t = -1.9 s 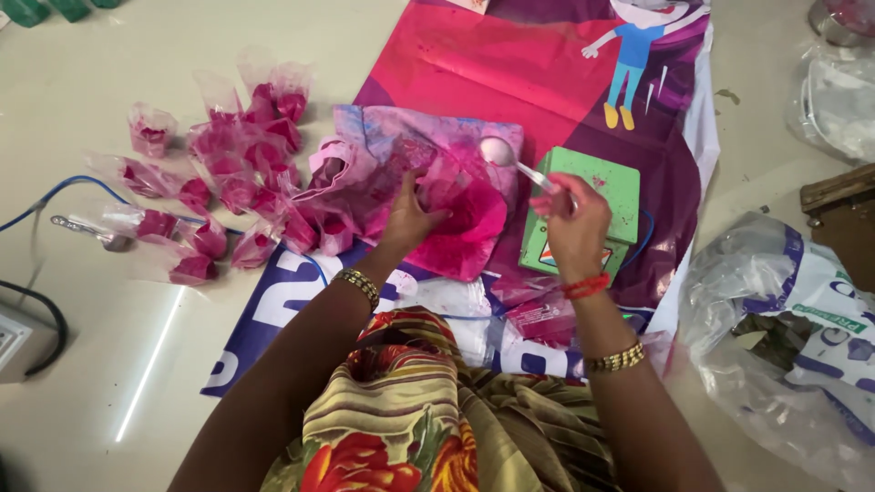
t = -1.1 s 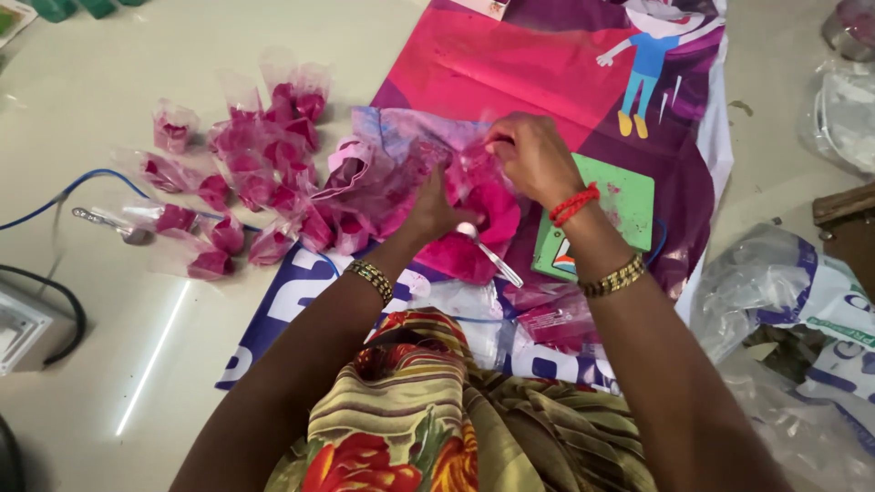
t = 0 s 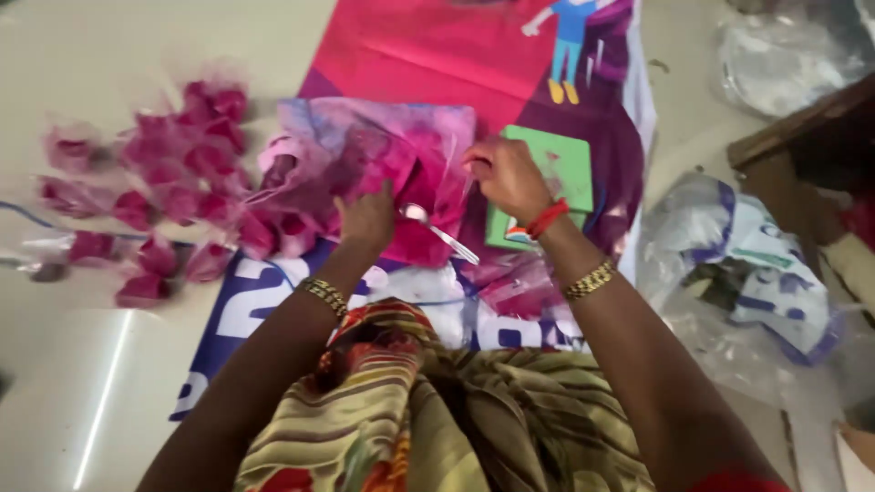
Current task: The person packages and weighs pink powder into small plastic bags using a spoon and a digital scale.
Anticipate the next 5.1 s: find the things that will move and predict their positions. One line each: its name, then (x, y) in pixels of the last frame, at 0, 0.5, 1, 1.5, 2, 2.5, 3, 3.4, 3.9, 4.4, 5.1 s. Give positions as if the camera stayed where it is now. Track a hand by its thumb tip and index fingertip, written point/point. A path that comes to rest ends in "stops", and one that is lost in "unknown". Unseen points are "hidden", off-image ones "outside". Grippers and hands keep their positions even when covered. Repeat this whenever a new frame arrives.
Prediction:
metal spoon: (442, 234) (442, 234) (442, 234) (428, 208) (422, 207) (441, 205) (435, 198) (397, 221) (419, 221) (439, 196) (447, 185)
small clear plastic bag: (455, 189) (617, 225) (596, 252) (584, 246) stops
pink-stained powder sack: (376, 175) (376, 175) (376, 175) (376, 175) (377, 151) (370, 154) stops
left hand: (384, 207)/(383, 176) (383, 218)/(388, 182) (383, 216)/(383, 186) (359, 213)/(360, 172) (357, 244)/(358, 229) (375, 242)/(375, 238) (371, 227)/(371, 226) (371, 243)/(370, 244) (372, 243)/(369, 244) (374, 242)/(370, 242) (375, 239)/(371, 235)
right hand: (474, 161)/(467, 157) (650, 212)/(645, 204) (621, 263)/(621, 253) (452, 227)/(453, 222) (449, 218)/(449, 217) (467, 211)/(465, 207) (454, 202)/(453, 198) (423, 225)/(412, 217) (461, 228)/(436, 217) (465, 203)/(453, 194) (467, 192)/(461, 184)

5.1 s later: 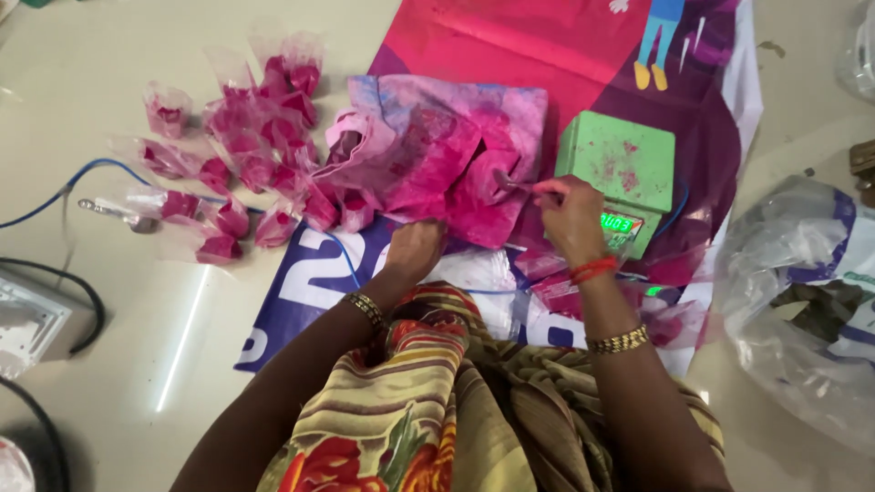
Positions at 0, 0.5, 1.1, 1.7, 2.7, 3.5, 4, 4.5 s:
metal spoon: (522, 187) (494, 201) (496, 161) (500, 193) (514, 179) (494, 164) (511, 152) (517, 176)
pink-stained powder sack: (440, 154) (436, 157) (436, 155) (437, 153) (463, 147) (467, 138) (451, 141) (449, 143)
left hand: (443, 238)/(440, 232) (441, 242)/(440, 240) (437, 245)/(433, 243) (338, 141)/(323, 132) (399, 64)/(387, 64) (393, 64)/(384, 60) (363, 73)/(355, 71) (374, 125)/(375, 92)
right hand: (544, 196)/(538, 187) (540, 211)/(521, 201) (518, 178)/(509, 162) (515, 213)/(505, 198) (513, 216)/(504, 197) (486, 207)/(475, 186) (514, 204)/(503, 180) (520, 216)/(512, 195)

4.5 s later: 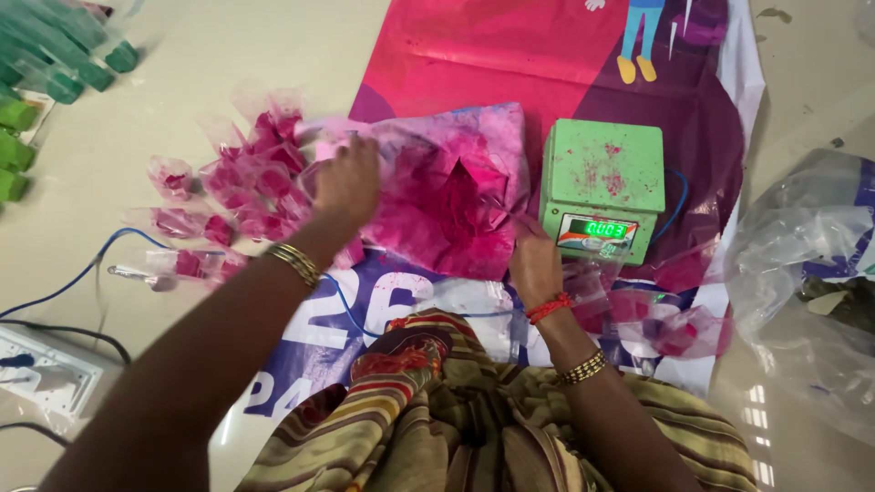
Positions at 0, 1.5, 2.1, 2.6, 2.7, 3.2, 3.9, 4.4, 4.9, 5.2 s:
metal spoon: (503, 209) (455, 227) (480, 212) stops
small clear plastic bag: hidden hidden hidden hidden hidden (425, 286) (442, 281) (474, 261) (463, 258) (448, 260)
pink-stained powder sack: (428, 186) (409, 186) stops
left hand: (361, 174)/(359, 142) (398, 231)/(396, 218) (438, 299)/(435, 263) (433, 275)/(428, 263) (428, 272)/(429, 261) (421, 264)/(421, 258) (428, 276)/(426, 271) (371, 274)/(370, 272) (461, 258)/(460, 239) (443, 247)/(445, 237)
right hand: (524, 241)/(513, 220) (487, 245)/(475, 228) (520, 234)/(507, 215) (521, 249)/(515, 237) (511, 261)/(500, 242) (440, 290)/(437, 267) (454, 272)/(451, 266) (487, 255)/(488, 241) (466, 256)/(474, 244) (454, 264)/(455, 252)

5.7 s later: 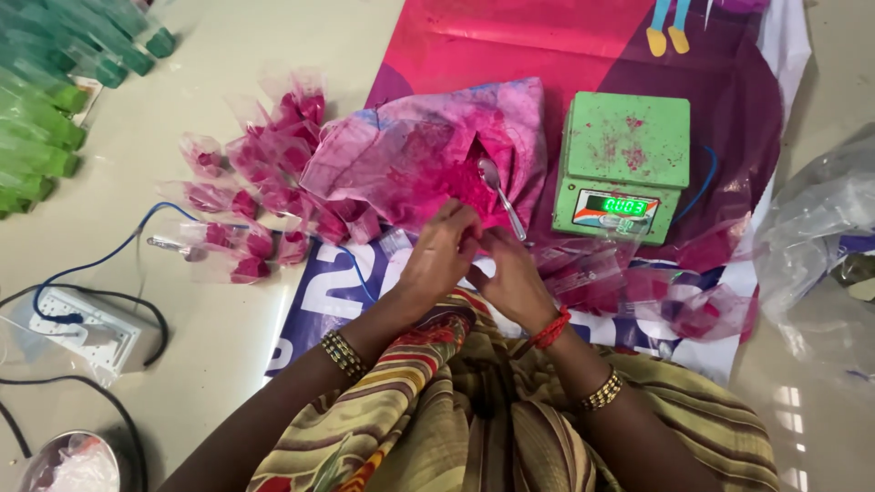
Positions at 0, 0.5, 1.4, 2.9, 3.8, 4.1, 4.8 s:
metal spoon: (502, 198) (502, 198) (502, 198) (502, 198) (518, 170) (511, 147) (517, 190)
small clear plastic bag: (476, 246) (469, 245) (469, 260) (471, 269) (437, 229) (443, 227) (439, 205)
left hand: (468, 239)/(474, 229) (461, 238)/(468, 230) (452, 268)/(470, 232) (479, 297)/(475, 230) (442, 261)/(421, 213) (449, 259)/(428, 210) (440, 238)/(413, 196)
right hand: (468, 268)/(471, 240) (484, 260)/(471, 247) (478, 286)/(470, 259) (471, 276)/(464, 266) (537, 182)/(542, 183) (539, 154)/(530, 142) (546, 192)/(540, 191)

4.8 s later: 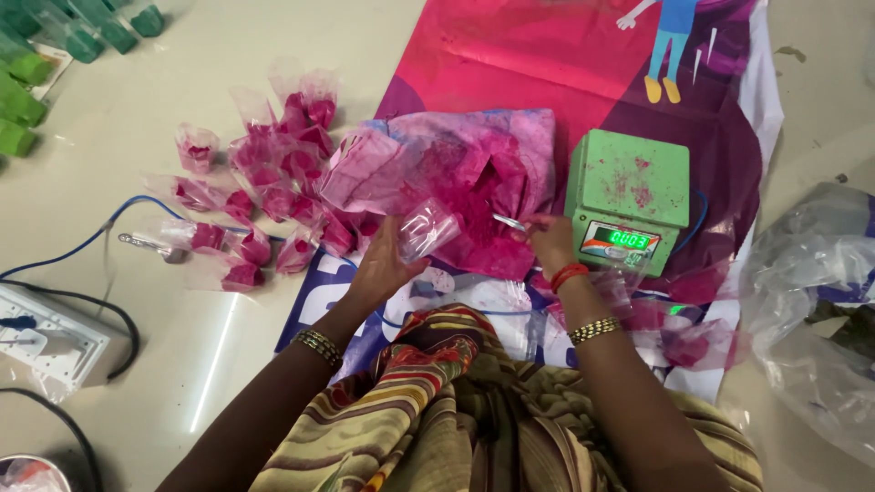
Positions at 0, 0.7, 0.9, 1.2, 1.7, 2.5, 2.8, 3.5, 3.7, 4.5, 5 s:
metal spoon: (503, 220) (544, 177) (542, 184) (499, 182) (507, 252) (496, 199) (489, 233) (535, 190) (545, 186) (498, 185) (530, 212)
small clear plastic bag: (428, 230) (465, 191) (473, 192) (470, 184) (428, 194) (427, 201) (428, 194) (454, 197) (468, 198) (478, 188) (462, 188)
left hand: (428, 263)/(403, 218) (461, 233)/(428, 190) (471, 234)/(441, 187) (477, 225)/(451, 185) (435, 232)/(399, 186) (428, 239)/(404, 200) (434, 231)/(393, 188) (452, 234)/(418, 189) (464, 233)/(435, 190) (485, 218)/(456, 184) (474, 218)/(439, 180)
right hand: (528, 223)/(522, 222) (587, 175)/(578, 173) (586, 180)/(576, 178) (538, 190)/(515, 181) (546, 257)/(530, 250) (529, 210)/(516, 198) (514, 238)/(507, 228) (580, 193)/(568, 188) (596, 186)/(582, 180) (548, 190)/(517, 177) (559, 218)/(551, 209)

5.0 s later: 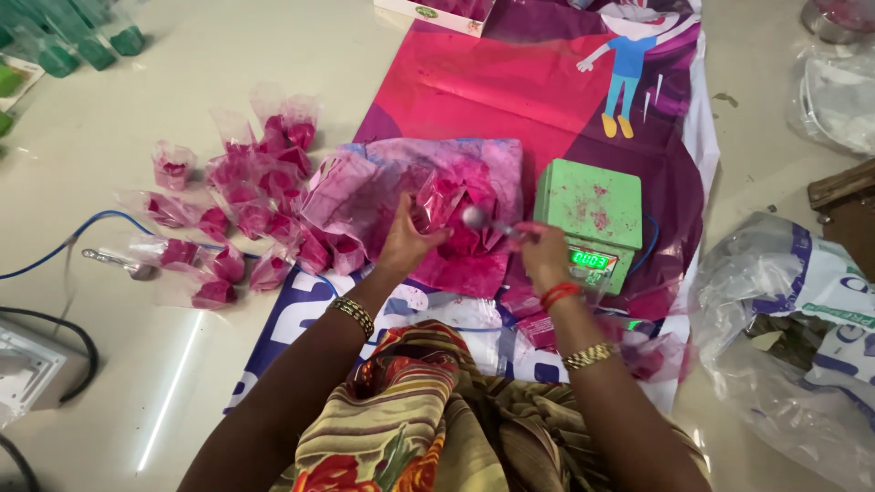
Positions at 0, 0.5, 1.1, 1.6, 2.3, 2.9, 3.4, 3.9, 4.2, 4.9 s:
metal spoon: (499, 227) (487, 247) stops
small clear plastic bag: (440, 202) (459, 202) (458, 204) (455, 202) (470, 195) (457, 197) (455, 192) (466, 189) (473, 191) (551, 211)
left hand: (450, 230)/(419, 194) (464, 232)/(440, 197) (470, 236)/(444, 196) (472, 239)/(423, 183) (448, 209)/(450, 209) (433, 192)/(435, 189) (439, 195)/(437, 194) (440, 191)/(439, 190) (459, 197)/(458, 198) (453, 238)/(448, 228)
right hand: (523, 235)/(516, 227) (485, 178)/(481, 189) (487, 186)/(485, 188) (485, 179)/(484, 174) (496, 161)/(490, 159) (482, 165)/(489, 155) (472, 209)/(467, 201) (493, 171)/(490, 170) (485, 166)/(487, 161) (579, 193)/(571, 188)

